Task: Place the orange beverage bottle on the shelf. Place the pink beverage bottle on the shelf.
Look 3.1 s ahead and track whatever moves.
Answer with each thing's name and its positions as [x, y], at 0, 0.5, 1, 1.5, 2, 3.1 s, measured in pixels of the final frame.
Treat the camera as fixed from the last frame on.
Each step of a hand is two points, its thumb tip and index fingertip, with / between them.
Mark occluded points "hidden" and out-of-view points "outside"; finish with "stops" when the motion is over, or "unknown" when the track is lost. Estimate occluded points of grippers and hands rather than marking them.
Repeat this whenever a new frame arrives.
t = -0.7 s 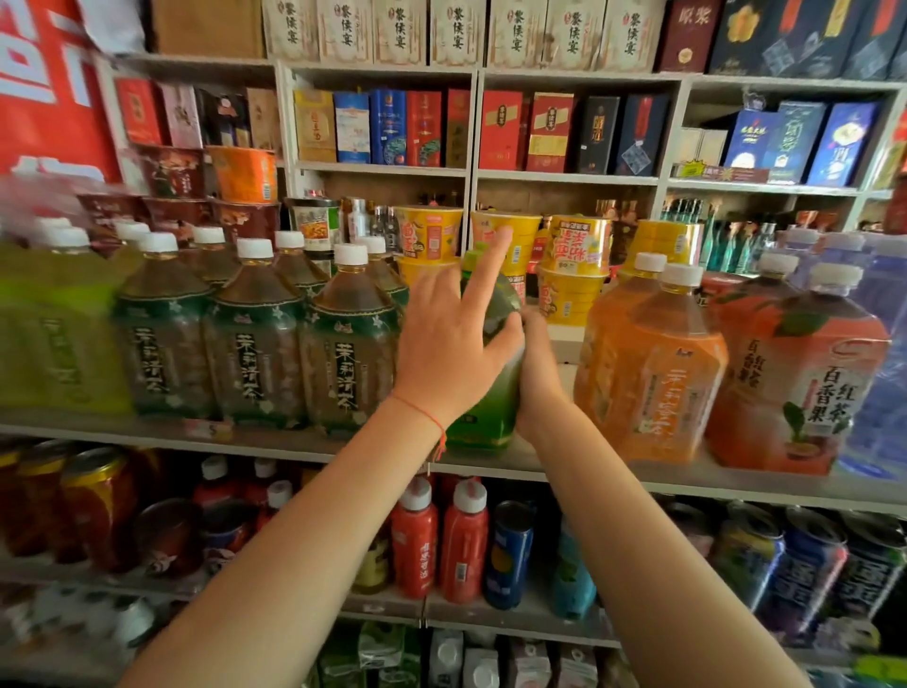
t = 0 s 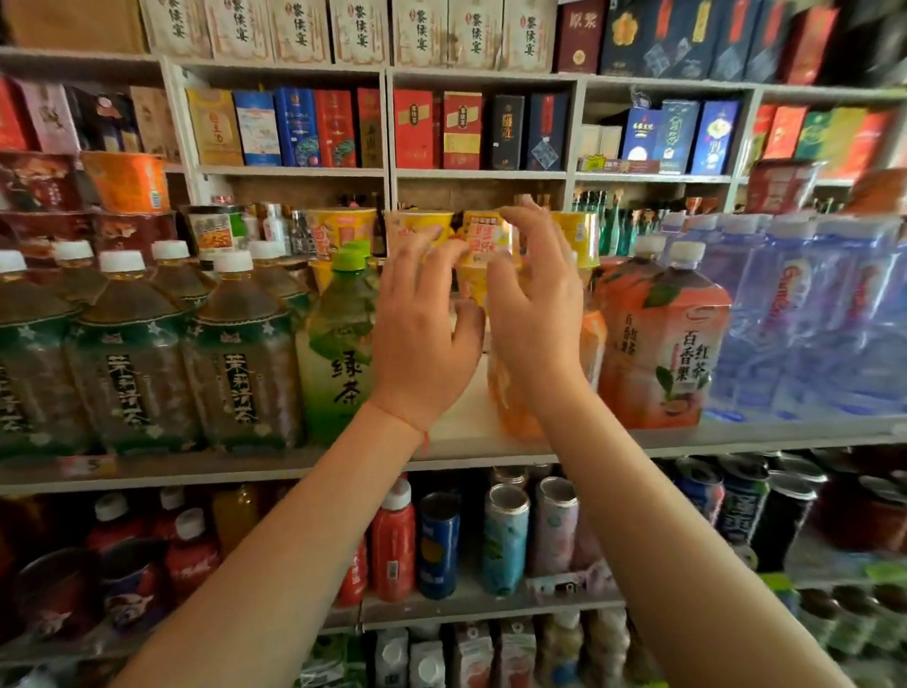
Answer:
orange beverage bottles: [546, 372] [568, 355] [521, 359] [469, 358] [510, 357] [510, 357]
pink passion fruit tea bottles: [669, 346] [669, 346] [669, 346] [669, 346] [660, 348] [550, 351]
left hand: [459, 291]/[459, 250] [539, 306]/[505, 294] [517, 301]/[488, 274] [474, 320]/[462, 282] [667, 322]/[647, 273] [551, 321]/[545, 276]
right hand: [504, 253]/[504, 213] [594, 295]/[554, 317] [539, 310]/[497, 327] [496, 309]/[458, 321] [726, 270]/[716, 249] [593, 302]/[547, 315]

